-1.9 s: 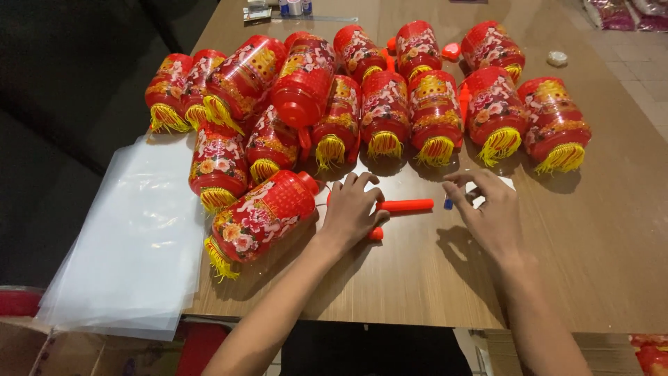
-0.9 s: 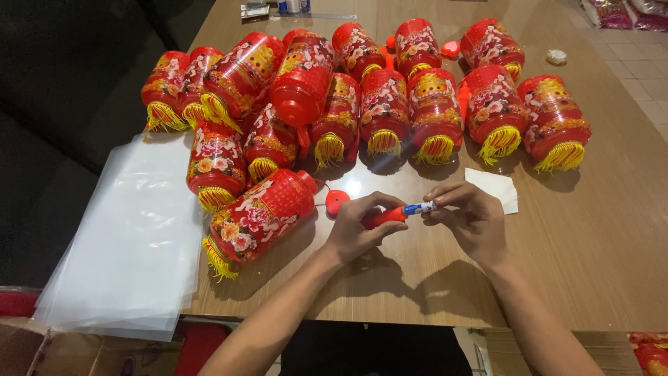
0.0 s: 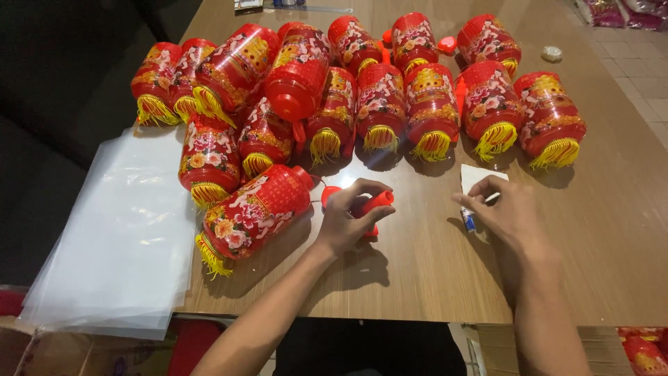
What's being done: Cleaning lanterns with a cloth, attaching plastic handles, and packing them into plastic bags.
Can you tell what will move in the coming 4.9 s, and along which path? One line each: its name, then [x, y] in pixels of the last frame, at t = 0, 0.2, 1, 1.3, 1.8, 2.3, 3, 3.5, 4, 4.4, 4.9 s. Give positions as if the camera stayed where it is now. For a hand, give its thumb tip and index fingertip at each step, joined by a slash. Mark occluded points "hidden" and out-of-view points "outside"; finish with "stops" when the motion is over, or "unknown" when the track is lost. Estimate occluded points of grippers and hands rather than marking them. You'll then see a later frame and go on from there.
red plastic handle tube: [377, 203] [377, 203] [384, 216] [399, 212] [422, 196] [421, 199] [413, 213] [411, 212] [412, 215] [412, 211] [416, 207]
red wired handle cap: [372, 232] [372, 232] hidden hidden [366, 221] [372, 198] [375, 204] stops
blue and white battery: [468, 218] [468, 222] [413, 208] [401, 208] [423, 182] [407, 189] hidden hidden hidden hidden hidden
left hand: [391, 210]/[388, 190] [393, 210]/[386, 193] [404, 227]/[402, 204] [408, 223]/[407, 200] [377, 237]/[372, 226] [382, 209]/[381, 186] [383, 207]/[383, 198] stops
right hand: [455, 201]/[472, 201] [448, 221]/[466, 214] [420, 210]/[426, 203] [404, 240]/[413, 177] [416, 202]/[429, 180] [410, 204]/[417, 184] [400, 217]/[396, 207] [399, 215]/[397, 202] [393, 222]/[404, 198] [400, 211]/[399, 188] [402, 208]/[417, 188]

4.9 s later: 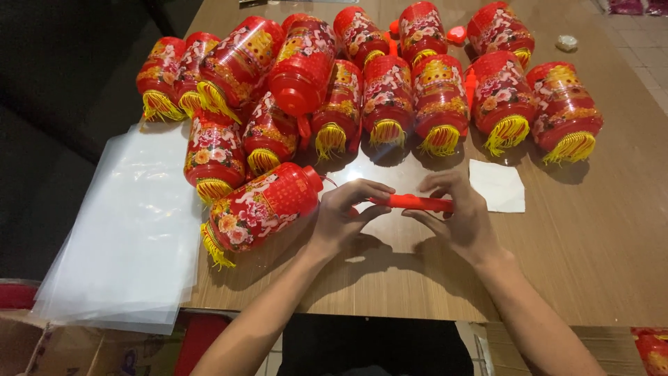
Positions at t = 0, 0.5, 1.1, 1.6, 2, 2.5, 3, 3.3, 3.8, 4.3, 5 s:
red lantern with yellow tassel: [263, 208] [263, 208] [263, 208] [263, 208] [263, 208] [263, 208] [309, 210] [362, 199] stops
red plastic handle tube: [423, 204] [418, 204] [412, 206] [417, 203] [415, 204] [413, 207] [433, 187] [467, 172] [462, 174] [452, 173] [458, 174]
red wired handle cap: [383, 200] [380, 198] [382, 202] [383, 200] [384, 200] [389, 203] [419, 174] [468, 152] [459, 156] [449, 156] [455, 154]
left hand: [392, 208]/[391, 197] [387, 206]/[386, 196] [388, 208]/[388, 202] [386, 207]/[388, 197] [386, 208]/[391, 194] [389, 227]/[397, 178] [335, 220]/[296, 152] [352, 174]/[355, 146] [332, 167]/[357, 151] [322, 180]/[349, 154] [322, 179]/[344, 152]
right hand: [408, 205]/[424, 184] [408, 210]/[418, 195] [413, 199]/[414, 206] [415, 203]/[414, 201] [411, 205]/[409, 195] [419, 212]/[412, 203] [436, 192]/[419, 198] [482, 174]/[452, 187] [480, 171]/[451, 199] [469, 174]/[441, 198] [475, 172]/[444, 196]

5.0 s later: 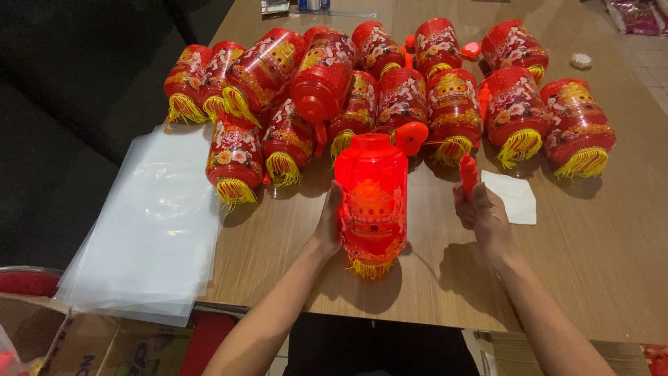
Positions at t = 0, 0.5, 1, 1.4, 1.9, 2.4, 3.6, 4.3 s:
red lantern with yellow tassel: [373, 204] [374, 204] [351, 199] [330, 185] stops
red plastic handle tube: [470, 183] [464, 184] [436, 209] [431, 211] [437, 223] stops
red wired handle cap: [468, 164] [462, 167] [411, 200] [404, 204] [397, 215] stops
clear plastic bag: [148, 225] [148, 225] [148, 225] [148, 225] [148, 225] [143, 233] [366, 267] [387, 272]
left hand: [340, 181]/[360, 157] [343, 182]/[362, 154] [380, 213]/[351, 154] [364, 180]/[331, 133] [164, 228]/[138, 215] [124, 224]/[124, 226] [327, 259]/[330, 232] [459, 276]/[442, 228]
right hand: [487, 181]/[456, 204] [468, 184]/[455, 200] [428, 213]/[432, 199] [420, 218]/[431, 191] [197, 262]/[194, 244] [166, 235]/[165, 218] [430, 228]/[436, 206] [447, 239]/[455, 245]

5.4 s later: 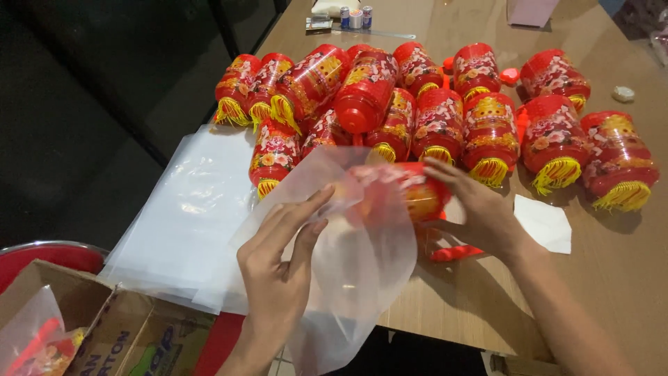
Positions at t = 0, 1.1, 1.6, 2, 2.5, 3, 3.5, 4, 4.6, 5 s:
red lantern with yellow tassel: [397, 195] [425, 201] [406, 221] [406, 222] [387, 232] [387, 213] [404, 204] [411, 192] [410, 190] [407, 233]
red plastic handle tube: [461, 252] [461, 252] [461, 252] [461, 252] [461, 252] [490, 265] [547, 214] [510, 210] [483, 235] [461, 256]
red wired handle cap: [439, 255] [439, 255] [439, 255] [439, 255] [439, 255] [475, 267] [616, 198] [556, 182] hidden hidden
clear plastic bag: [329, 251] [297, 225] [358, 264] [355, 257] [337, 260] [332, 244] [368, 236] [412, 231] [442, 208] [441, 174]
left hand: [323, 219]/[328, 190] [425, 238]/[443, 200] [411, 267]/[400, 177] [407, 270]/[415, 172] [393, 275]/[403, 196] [392, 259]/[393, 170] [413, 246]/[401, 154] [446, 236]/[388, 125] [435, 218]/[373, 108] [407, 162]/[364, 98]
right hand: [428, 226]/[425, 169] [458, 239]/[475, 182] [446, 270]/[445, 205] [533, 225]/[516, 168] [450, 263]/[442, 232] [485, 285]/[469, 254] [584, 214]/[634, 189] [529, 207]/[576, 180] [546, 176]/[538, 157] [583, 129]/[561, 117]

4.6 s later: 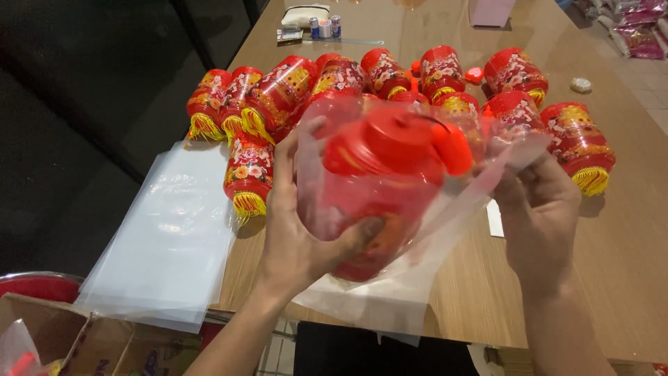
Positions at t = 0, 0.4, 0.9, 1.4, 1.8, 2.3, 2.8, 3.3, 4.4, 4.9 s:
red lantern with yellow tassel: [376, 193] [376, 236] [395, 230] [377, 222] [395, 210] [387, 208] [381, 206] [385, 210] [384, 225] [390, 221]
red plastic handle tube: [445, 230] [424, 254] [460, 250] [427, 247] [439, 234] [435, 234] [424, 236] [433, 227] [434, 234] [440, 235]
clear plastic bag: [397, 209] [394, 177] [424, 175] [401, 167] [415, 158] [415, 156] [407, 160] [402, 189] [404, 216] [400, 222]
left hand: [380, 220]/[320, 118] [353, 168]/[315, 109] [352, 163]/[367, 148] [343, 175]/[334, 129] [368, 218]/[344, 155] [363, 190]/[349, 155] [356, 154]/[362, 142] [347, 160]/[359, 155] [369, 180]/[370, 178] [346, 192]/[347, 218]
right hand: [495, 170]/[489, 153] [522, 125]/[503, 114] [585, 105]/[537, 86] [444, 164]/[429, 159] [465, 156]/[452, 151] [464, 157]/[455, 158] [451, 164]/[447, 158] [464, 174]/[459, 162] [462, 198]/[461, 180] [462, 202]/[474, 227]

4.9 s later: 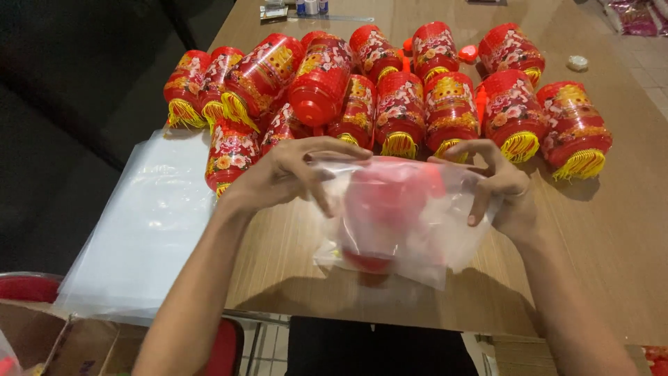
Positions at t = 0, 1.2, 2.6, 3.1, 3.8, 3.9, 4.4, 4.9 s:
red lantern with yellow tassel: [381, 214] [381, 222] [1, 345] outside outside outside outside outside
red plastic handle tube: [436, 251] [434, 252] [82, 243] outside outside outside outside outside
clear plastic bag: [391, 214] [396, 212] outside outside outside outside outside outside
left hand: [333, 184]/[334, 213] [365, 197]/[332, 162] outside outside outside outside outside outside
right hand: [457, 191]/[470, 218] [448, 224]/[488, 151] [128, 322]/[109, 222] outside outside outside outside outside/[105, 369]

